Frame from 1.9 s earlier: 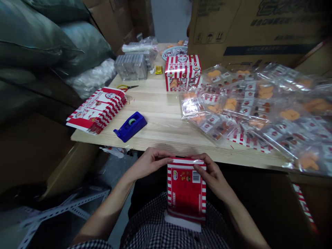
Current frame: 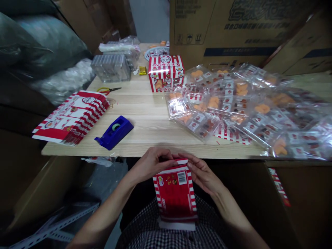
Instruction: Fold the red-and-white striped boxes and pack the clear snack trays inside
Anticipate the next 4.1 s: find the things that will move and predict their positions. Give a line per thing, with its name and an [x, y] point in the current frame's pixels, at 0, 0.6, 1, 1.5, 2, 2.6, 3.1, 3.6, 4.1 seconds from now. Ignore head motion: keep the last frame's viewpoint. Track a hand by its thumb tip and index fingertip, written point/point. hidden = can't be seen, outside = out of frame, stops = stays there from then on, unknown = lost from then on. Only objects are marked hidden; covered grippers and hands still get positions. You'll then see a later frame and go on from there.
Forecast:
red-and-white striped box: [175, 194] [177, 193] [179, 195] [180, 197] [180, 193] [176, 200] [172, 197] [170, 197] [170, 199]
left hand: [177, 162]/[176, 164] [168, 165]/[173, 157] [170, 169]/[174, 158] [170, 172]/[172, 160] [170, 168]/[173, 161] [178, 184]/[181, 180] [181, 180]/[181, 185] [178, 179]/[178, 184] [180, 184]/[184, 186]
right hand: [188, 164]/[181, 155] [191, 161]/[184, 160] [186, 163]/[181, 161] [183, 167]/[179, 160] [187, 165]/[185, 155] [188, 177]/[184, 177] [184, 185]/[177, 176] [182, 185]/[174, 171] [182, 190]/[173, 174]

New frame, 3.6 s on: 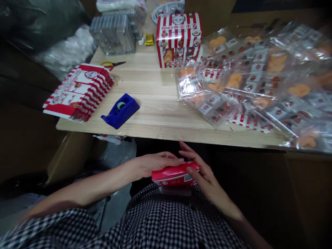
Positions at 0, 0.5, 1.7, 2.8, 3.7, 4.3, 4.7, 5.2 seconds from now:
red-and-white striped box: [175, 177] [175, 179] [177, 165] [174, 170] [170, 174] [177, 153] [181, 153] [185, 150]
left hand: [184, 161]/[183, 166] [186, 166]/[189, 168] [170, 140]/[175, 136] [117, 117]/[111, 113] [104, 117]/[105, 121] [169, 154]/[170, 151] [178, 149]/[163, 130] [180, 139]/[168, 123]
right hand: [189, 168]/[181, 154] [188, 173]/[179, 156] [189, 143]/[185, 132] [184, 149]/[180, 144] [182, 151]/[180, 147] [186, 159]/[182, 153] [189, 159]/[184, 151] [200, 149]/[196, 133]

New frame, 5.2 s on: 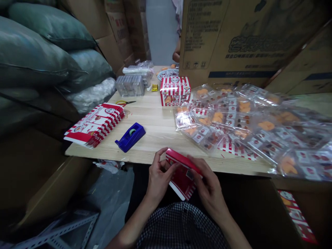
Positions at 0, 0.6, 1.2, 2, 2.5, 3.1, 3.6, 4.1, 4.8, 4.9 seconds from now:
red-and-white striped box: [183, 173] [183, 168] [170, 154] [167, 142] [168, 139] [169, 140] [180, 168] [178, 171] [177, 169] [177, 169]
clear plastic snack tray: [203, 136] [203, 136] [203, 136] [225, 135] [172, 155] [102, 166] [127, 188] [134, 178] [136, 175] [134, 175]
left hand: [178, 163]/[168, 150] [179, 178]/[168, 145] [161, 171]/[174, 143] [175, 159]/[175, 137] [184, 201]/[165, 151] [95, 174]/[87, 171] [116, 177]/[116, 170] [125, 172]/[125, 160] [126, 165]/[124, 156] [126, 165]/[124, 156]
right hand: [195, 172]/[190, 157] [209, 155]/[207, 149] [195, 161]/[194, 158] [242, 145]/[255, 142] unknown

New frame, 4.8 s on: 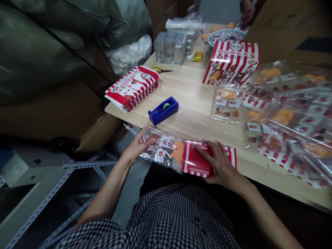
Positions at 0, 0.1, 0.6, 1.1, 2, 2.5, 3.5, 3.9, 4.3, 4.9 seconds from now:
red-and-white striped box: [208, 160] [208, 160] [208, 159] [208, 157] [212, 155] [212, 155] [217, 153] [217, 154] [219, 153] [220, 155]
clear plastic snack tray: [162, 149] [160, 148] [162, 146] [154, 139] [167, 145] [166, 144] [171, 140] [171, 141] [174, 136] [174, 135]
left hand: [157, 139]/[154, 128] [156, 138]/[154, 128] [158, 135]/[155, 122] [152, 136]/[144, 125] [162, 140]/[158, 127] [163, 139]/[162, 124] [169, 136]/[170, 124] [169, 135]/[171, 124] [172, 132]/[175, 120] [171, 130]/[180, 121]
right hand: [204, 173]/[196, 147] [204, 173]/[196, 147] [204, 172]/[195, 147] [204, 170]/[196, 146] [206, 167]/[200, 142] [206, 167]/[201, 142] [203, 164]/[199, 137] [204, 166]/[199, 139] stops

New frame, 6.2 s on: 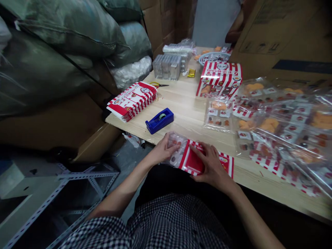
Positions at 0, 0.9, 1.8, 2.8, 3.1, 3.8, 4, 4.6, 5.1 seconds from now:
red-and-white striped box: [205, 161] [220, 128] [197, 192] [194, 188] stops
clear plastic snack tray: [176, 149] [221, 114] [200, 173] [198, 167] [195, 165] [195, 163] [194, 164] hidden hidden
left hand: [180, 146]/[176, 134] [215, 141]/[209, 116] [186, 167]/[189, 167] [185, 167]/[191, 164] [180, 165]/[180, 159] [181, 163]/[182, 167] [181, 163]/[181, 167] [200, 179]/[210, 171] [202, 179]/[209, 170]
right hand: [195, 172]/[191, 146] [206, 144]/[268, 123] [214, 176]/[210, 171] [211, 179]/[215, 170] [208, 176]/[211, 169] [215, 176]/[216, 165] [211, 176]/[212, 167] [208, 176]/[211, 169] [206, 176]/[210, 168]

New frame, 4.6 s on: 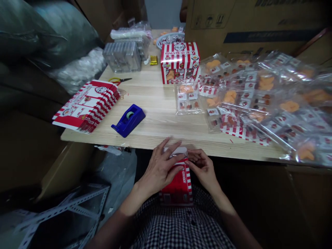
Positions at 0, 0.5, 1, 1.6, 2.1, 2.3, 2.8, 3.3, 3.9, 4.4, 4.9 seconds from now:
left hand: [180, 167]/[187, 156] [182, 167]/[186, 155] [180, 163]/[185, 156] [181, 150]/[179, 152] [160, 162]/[163, 156] [162, 159]/[166, 160] [166, 156]/[160, 151] [165, 154]/[176, 156] [173, 158]/[179, 154] [172, 160]/[178, 158] [172, 161]/[178, 158]
right hand: [186, 161]/[189, 154] [186, 162]/[188, 153] [186, 163]/[188, 155] [186, 162]/[186, 158] [188, 159]/[187, 158] [189, 160]/[187, 157] [189, 156]/[190, 158] [189, 158]/[184, 157] [184, 157]/[180, 150] [183, 159]/[178, 157] [187, 159]/[180, 155]

